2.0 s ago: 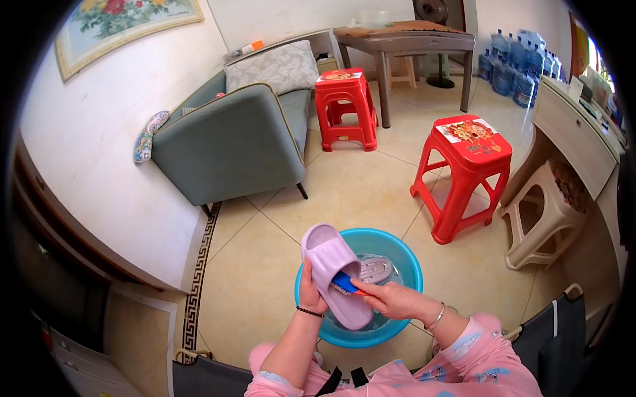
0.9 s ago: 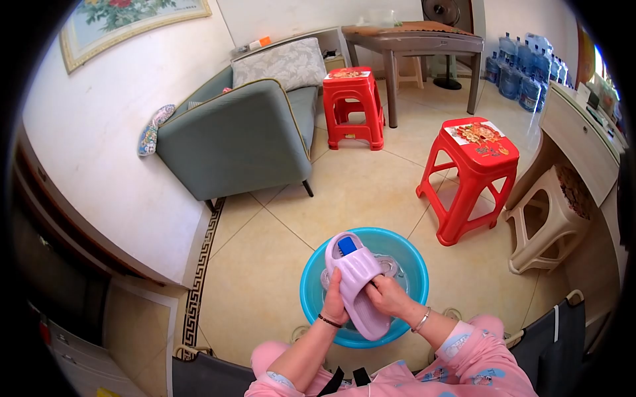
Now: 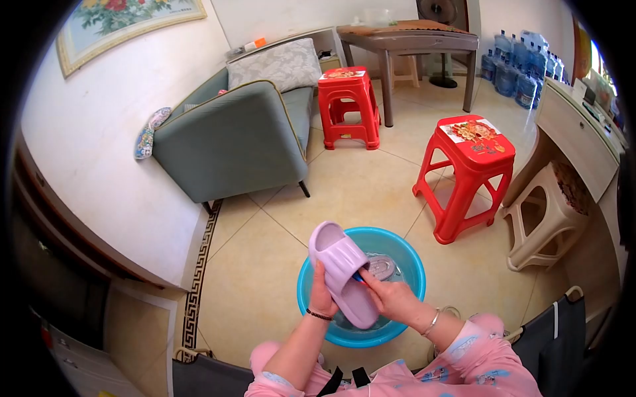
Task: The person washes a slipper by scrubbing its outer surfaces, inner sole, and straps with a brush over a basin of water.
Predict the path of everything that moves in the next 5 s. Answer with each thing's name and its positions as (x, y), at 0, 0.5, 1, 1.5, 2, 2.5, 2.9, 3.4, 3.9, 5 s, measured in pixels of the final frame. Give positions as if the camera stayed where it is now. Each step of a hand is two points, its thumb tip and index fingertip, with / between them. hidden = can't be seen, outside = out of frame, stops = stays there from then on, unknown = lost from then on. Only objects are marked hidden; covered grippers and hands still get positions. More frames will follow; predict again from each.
lilac slipper: (342, 273) (353, 278) (335, 274) (338, 269) (351, 277) (331, 270) (352, 280) (355, 274) (340, 281) (345, 287)
blue and red scrub brush: (359, 278) (356, 263) (358, 295) (363, 279) (351, 271) (375, 289) (384, 253) (387, 256) (381, 263) (380, 261)
left hand: (316, 261)/(338, 252) (328, 266)/(352, 259) (304, 256)/(327, 246) (305, 258)/(334, 246) (324, 262)/(350, 255) (292, 254)/(321, 242) (320, 258)/(348, 254) (328, 260)/(343, 254) (341, 270)/(335, 253) (349, 274)/(346, 262)
right hand: (368, 291)/(363, 271) (362, 283)/(357, 277) (371, 307)/(355, 290) (367, 291)/(361, 270) (358, 291)/(353, 281) (388, 298)/(370, 278) (373, 272)/(371, 267) (370, 274)/(371, 275) (381, 272)/(377, 264) (375, 270)/(381, 264)

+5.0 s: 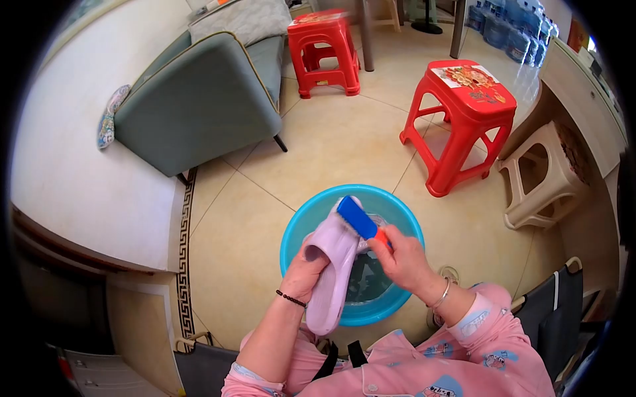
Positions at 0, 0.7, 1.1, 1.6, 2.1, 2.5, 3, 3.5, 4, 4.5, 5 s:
lilac slipper: (333, 264) (334, 266) (335, 267) (333, 264) (328, 257) (329, 257) (329, 246) (329, 246) (332, 251) (335, 253) (341, 255)
blue and red scrub brush: (374, 234) (364, 246) (367, 244) (375, 232) (377, 229) (375, 233) (370, 243) (365, 254) (363, 257) (380, 230) (368, 244)
left hand: (336, 250)/(332, 233) (334, 255)/(339, 248) (341, 253)/(340, 239) (335, 256)/(323, 225) (324, 254)/(308, 218) (316, 252)/(305, 218) (320, 248)/(305, 222) (318, 246)/(301, 222) (323, 245)/(314, 225) (328, 248)/(317, 225) (332, 251)/(325, 227)
right hand: (368, 246)/(375, 237) (359, 258)/(367, 247) (362, 256)/(370, 245) (368, 245)/(379, 238) (371, 240)/(381, 233) (369, 244)/(381, 237) (367, 254)/(380, 246) (361, 266)/(373, 255) (360, 266)/(374, 257) (373, 238)/(384, 235) (363, 253)/(376, 245)

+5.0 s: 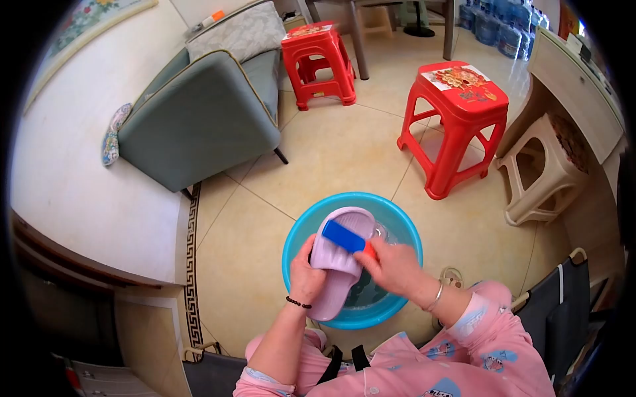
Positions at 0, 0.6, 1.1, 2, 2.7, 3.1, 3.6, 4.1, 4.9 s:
lilac slipper: (339, 260) (340, 261) (341, 262) (344, 260) (341, 253) (353, 248) (349, 264) (340, 260) (339, 253)
blue and red scrub brush: (363, 247) (358, 257) (363, 247) (368, 239) (379, 218) (396, 212) (368, 230) (359, 252) (372, 232)
left hand: (330, 256)/(323, 234) (329, 259)/(321, 235) (327, 259)/(321, 237) (326, 263)/(323, 237) (328, 260)/(318, 232) (353, 275)/(326, 231) (336, 255)/(333, 242) (331, 252)/(325, 235) (318, 254)/(312, 236)
right hand: (358, 256)/(371, 248) (352, 271)/(366, 262) (357, 258)/(372, 253) (361, 249)/(375, 242) (370, 229)/(372, 229) (378, 222)/(375, 219) (358, 247)/(357, 232) (362, 256)/(358, 225) (372, 238)/(372, 212)

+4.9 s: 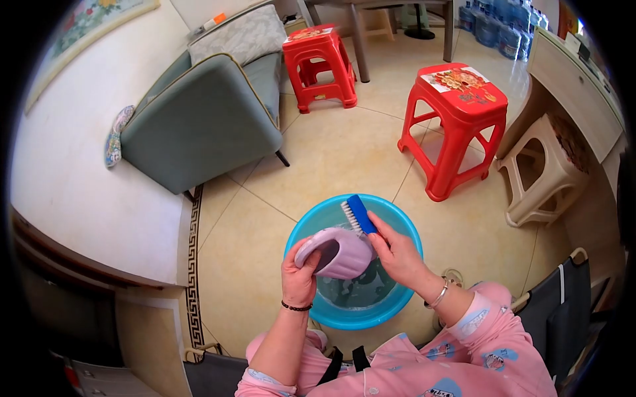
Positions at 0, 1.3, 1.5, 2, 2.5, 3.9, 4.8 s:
lilac slipper: (338, 253) (341, 257) (339, 254) (338, 263) (342, 260) (341, 268) (343, 269)
blue and red scrub brush: (371, 232) (355, 238) (337, 259) (343, 254) (359, 234) (341, 276) (375, 238)
left hand: (318, 254)/(312, 237) (332, 249)/(327, 235) (334, 252)/(329, 240) (334, 252)/(331, 239) (333, 251)/(329, 238) (312, 270)/(312, 255) (335, 260)/(331, 245)
right hand: (370, 239)/(371, 213) (358, 248)/(354, 217) (345, 269)/(334, 239) (347, 265)/(337, 236) (361, 237)/(357, 216) (353, 296)/(335, 267) (374, 254)/(370, 226)

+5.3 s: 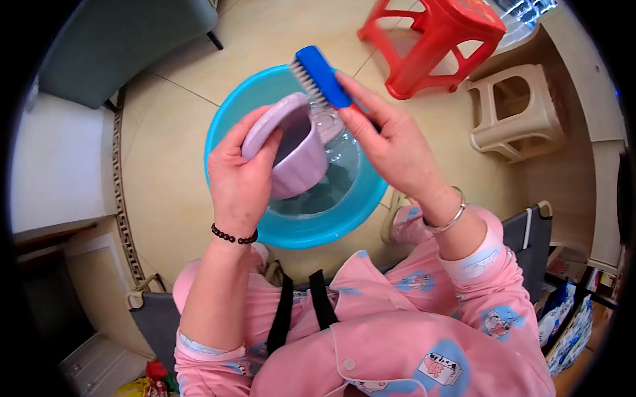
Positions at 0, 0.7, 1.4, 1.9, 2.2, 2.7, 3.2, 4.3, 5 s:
lilac slipper: (289, 147) (249, 151) (250, 138) (240, 141) (254, 151) (258, 148) (268, 147) (279, 151) (256, 137)
blue and red scrub brush: (343, 103) (284, 129) (310, 107) (305, 119) (295, 114) (303, 127) (307, 113) (318, 112) (325, 122)
left hand: (278, 133)/(275, 110) (231, 122)/(224, 101) (230, 125)/(222, 100) (211, 134)/(205, 108) (227, 138)/(219, 112) (232, 135)/(225, 112) (247, 131)/(238, 106) (266, 134)/(261, 112) (224, 128)/(215, 105)
right hand: (342, 111)/(340, 75) (289, 143)/(280, 91) (309, 111)/(308, 81) (304, 124)/(303, 101) (299, 127)/(295, 94) (304, 135)/(298, 102) (309, 120)/(306, 87) (318, 122)/(315, 89) (327, 129)/(324, 113)

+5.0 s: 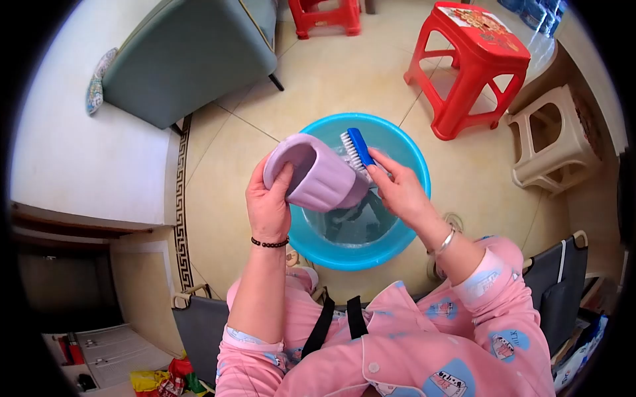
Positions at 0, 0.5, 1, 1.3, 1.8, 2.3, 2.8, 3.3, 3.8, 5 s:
lilac slipper: (314, 176) (317, 173) (329, 183) (334, 179) (335, 181) (336, 187) (334, 192) (330, 192) (326, 182) (339, 184)
blue and red scrub brush: (369, 166) (370, 158) (356, 170) (372, 165) (367, 164) (361, 165) (345, 180) (357, 169) (369, 156) (370, 157)
left hand: (290, 167)/(283, 149) (288, 169)/(280, 148) (314, 171)/(305, 151) (310, 174)/(304, 153) (317, 175)/(312, 155) (323, 176)/(318, 156) (322, 177)/(319, 156) (314, 174)/(310, 157) (296, 174)/(291, 153) (301, 174)/(303, 149)
right hand: (369, 172)/(369, 158) (370, 167)/(367, 145) (357, 177)/(356, 142) (371, 168)/(369, 146) (368, 171)/(363, 144) (361, 177)/(358, 143) (347, 193)/(337, 156) (355, 178)/(352, 145) (371, 166)/(366, 144) (369, 176)/(371, 139)

